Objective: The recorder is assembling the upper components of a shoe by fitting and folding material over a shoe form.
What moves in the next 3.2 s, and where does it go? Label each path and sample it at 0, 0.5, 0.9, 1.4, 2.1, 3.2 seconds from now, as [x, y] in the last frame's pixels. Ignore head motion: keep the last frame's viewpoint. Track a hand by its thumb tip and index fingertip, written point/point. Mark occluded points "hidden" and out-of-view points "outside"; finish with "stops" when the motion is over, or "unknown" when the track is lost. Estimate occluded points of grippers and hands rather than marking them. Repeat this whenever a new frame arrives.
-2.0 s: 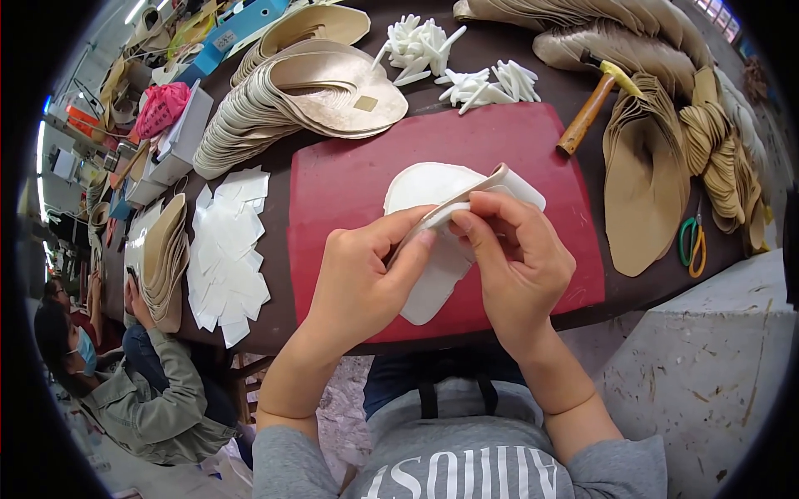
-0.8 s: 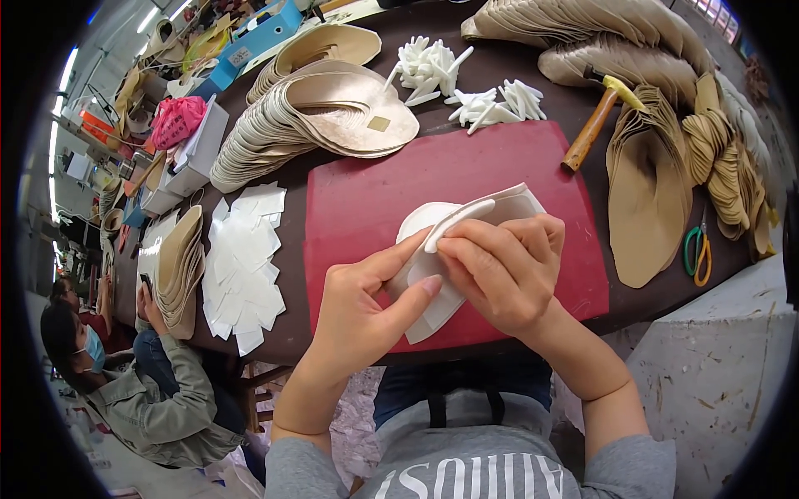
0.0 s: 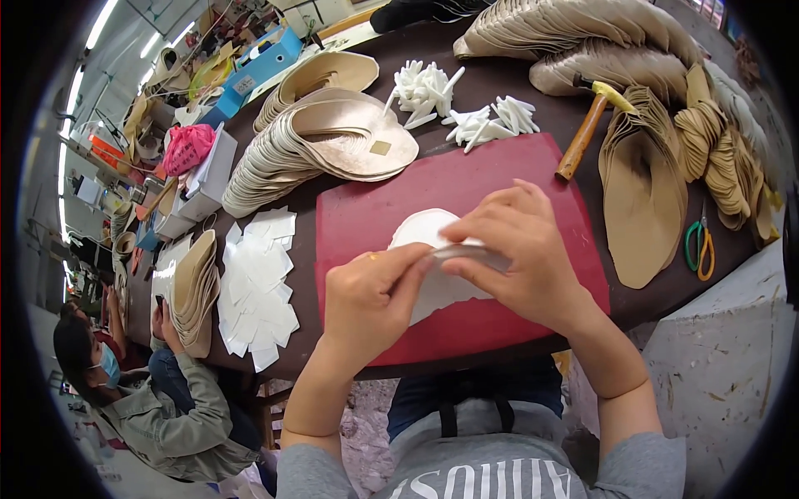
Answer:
cream shoe upper with white inside: [434, 262] [409, 304] [493, 265] [508, 273] [470, 327] [470, 327]
tan shoe lining: [642, 202] [642, 202] [642, 202] [645, 195] [540, 244] [460, 296]
white foam strip: [459, 252] [444, 278] hidden hidden hidden hidden
left hand: [419, 268]/[416, 244] [426, 311]/[427, 246] [435, 187]/[443, 149] [521, 358]/[533, 337] [495, 236]/[496, 220] [418, 310]/[406, 293]
right hand: [461, 252]/[456, 232] [487, 277]/[484, 258] [546, 305]/[552, 295] [625, 251]/[633, 240] [601, 239]/[607, 216] [497, 300]/[498, 288]

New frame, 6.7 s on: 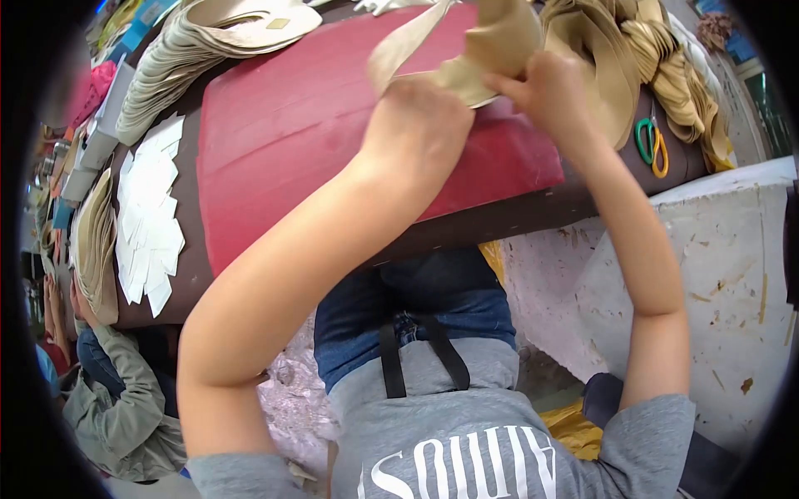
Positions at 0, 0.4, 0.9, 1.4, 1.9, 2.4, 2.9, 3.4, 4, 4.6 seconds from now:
cream shoe upper with white inside: [402, 52] [434, 54] [427, 21] [222, 167] [200, 176] [197, 175] [222, 177] [230, 176] [224, 159] [242, 176]
tan shoe lining: [487, 56] [493, 62] [522, 41] [276, 195] [252, 197] [244, 190] [268, 193] [252, 209] [259, 190] [257, 194]
left hand: [440, 107]/[434, 117] [443, 111]/[446, 92] [451, 96]/[444, 96] [223, 252]/[217, 207] [230, 252]/[222, 215] [222, 242]/[215, 215] [255, 261]/[244, 218] [256, 270]/[247, 224] [267, 261]/[248, 210] [233, 278]/[213, 233]
right hand: [499, 76]/[526, 82] [491, 89]/[513, 94] [529, 81]/[543, 88] [336, 216]/[299, 173] [285, 216]/[262, 203] [268, 202]/[251, 191] [292, 218]/[286, 201] [262, 185]/[274, 152] [284, 168]/[292, 136] [276, 258]/[260, 198]

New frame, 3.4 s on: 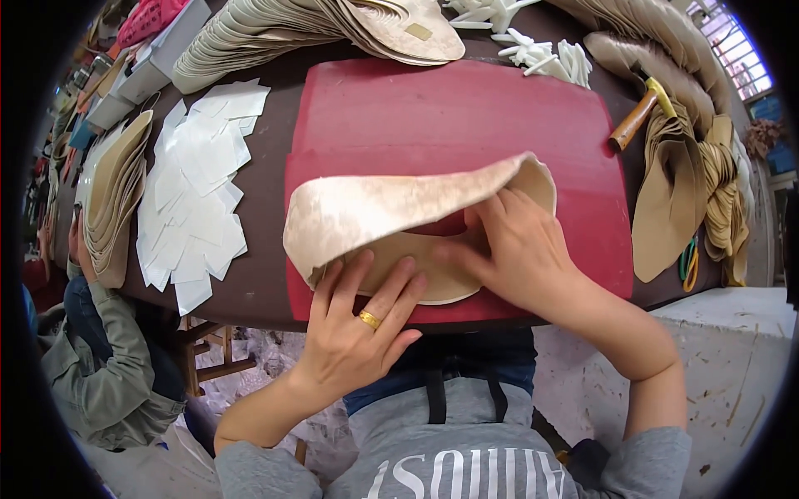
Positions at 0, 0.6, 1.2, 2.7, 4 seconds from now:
cream shoe upper with white inside: [393, 206] [394, 183] [419, 214] [332, 189] [442, 195]
tan shoe lining: [431, 262] [447, 245] [456, 256] [385, 292] [429, 371]
left hand: [418, 327]/[417, 275] [431, 319]/[432, 265] [392, 332]/[379, 278] [292, 322]/[301, 276] [305, 325]/[326, 360]
right hand: [450, 241]/[478, 214] [481, 233]/[501, 206] [473, 331]/[469, 267] [480, 352]/[492, 319] [469, 395]/[468, 394]

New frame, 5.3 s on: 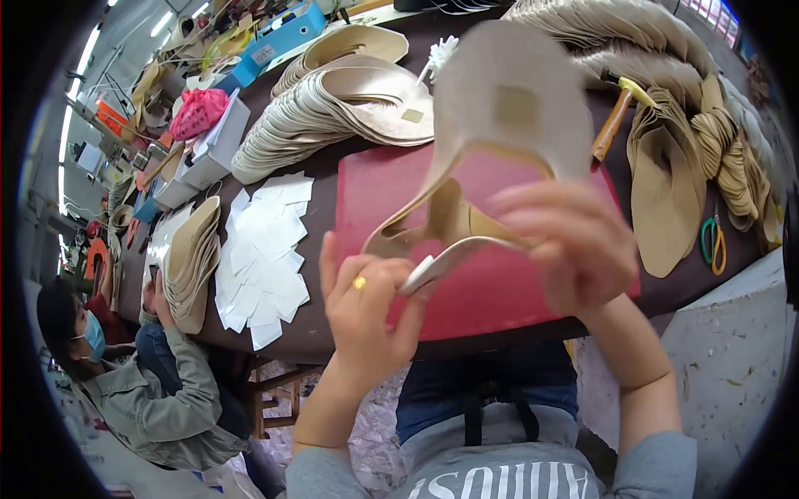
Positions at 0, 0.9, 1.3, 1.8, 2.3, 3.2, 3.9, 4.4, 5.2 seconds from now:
cream shoe upper with white inside: [493, 150] [427, 252] [411, 228] [410, 248] [410, 255] [420, 264] [440, 267] stops
tan shoe lining: [449, 218] [527, 198] [497, 205] [497, 238] [490, 250] [500, 224] [610, 209] [573, 304] [592, 324]
left hand: [414, 289]/[411, 280] [337, 260]/[363, 242] [464, 301]/[470, 283] [460, 308]/[455, 293] [448, 308]/[445, 301] [473, 334]/[459, 296] [485, 337]/[470, 279] [511, 297]/[519, 251] [543, 345]/[545, 326]
right hand: [528, 216]/[522, 209] [599, 151]/[600, 166] [500, 246]/[508, 235] [486, 276]/[491, 273] [473, 292]/[483, 299] [518, 208]/[519, 218] [606, 206]/[601, 202] [617, 295]/[612, 265] [632, 220]/[643, 198]

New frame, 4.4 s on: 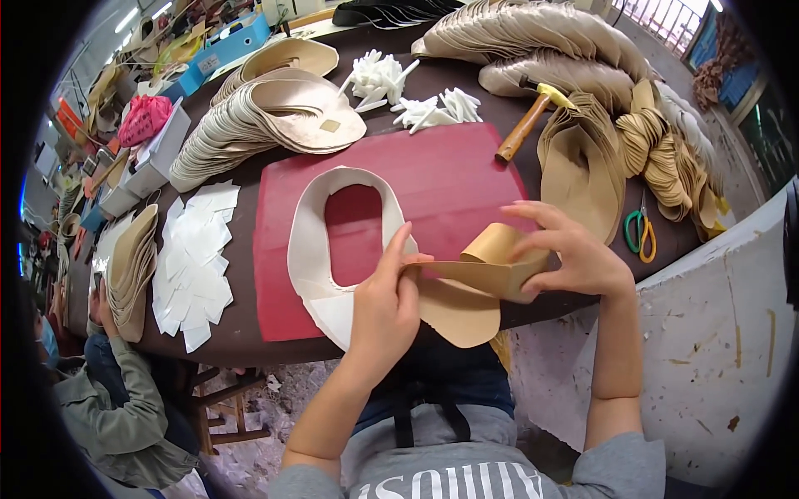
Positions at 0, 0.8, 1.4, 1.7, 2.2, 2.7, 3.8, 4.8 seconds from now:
tan shoe lining: [477, 284] [507, 307] [443, 197] [342, 265] [346, 273] [342, 275] [334, 268] [338, 266]
left hand: [409, 280]/[413, 231] [453, 332]/[453, 312] [377, 201]/[391, 185] [305, 271]/[301, 248] [314, 293]/[301, 272] [313, 294]/[297, 275] [391, 298]/[387, 260] [396, 294]/[385, 257]
right hand: [527, 274]/[518, 242] [544, 199]/[557, 177] [513, 167]/[506, 167] [387, 244]/[383, 225] [388, 264]/[388, 251] [384, 262]/[386, 253] [398, 232]/[389, 221] [404, 224]/[411, 213]

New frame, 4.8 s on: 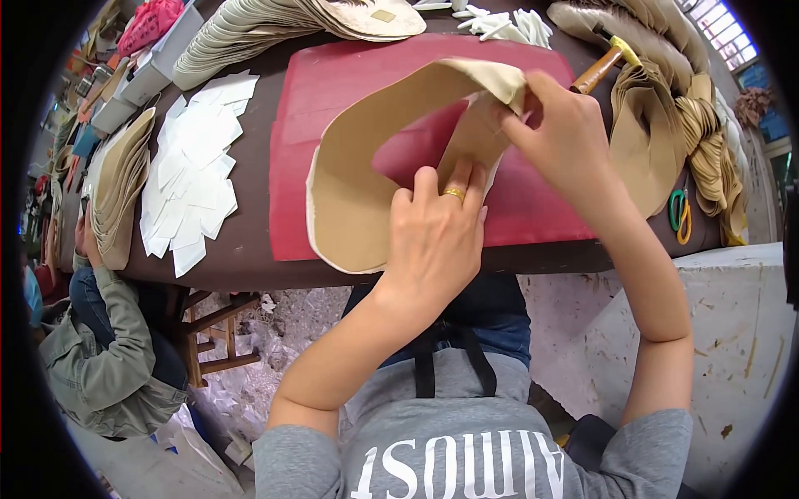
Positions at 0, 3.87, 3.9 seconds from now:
cream shoe upper with white inside: [399, 175] [540, 65] [530, 57]
tan shoe lining: [399, 168] [588, 84] [581, 85]
left hand: [473, 216]/[468, 165] [548, 122]/[542, 116] [542, 121]/[536, 116]
right hand: [505, 126]/[517, 115] [580, 110]/[594, 113] [592, 115]/[606, 120]

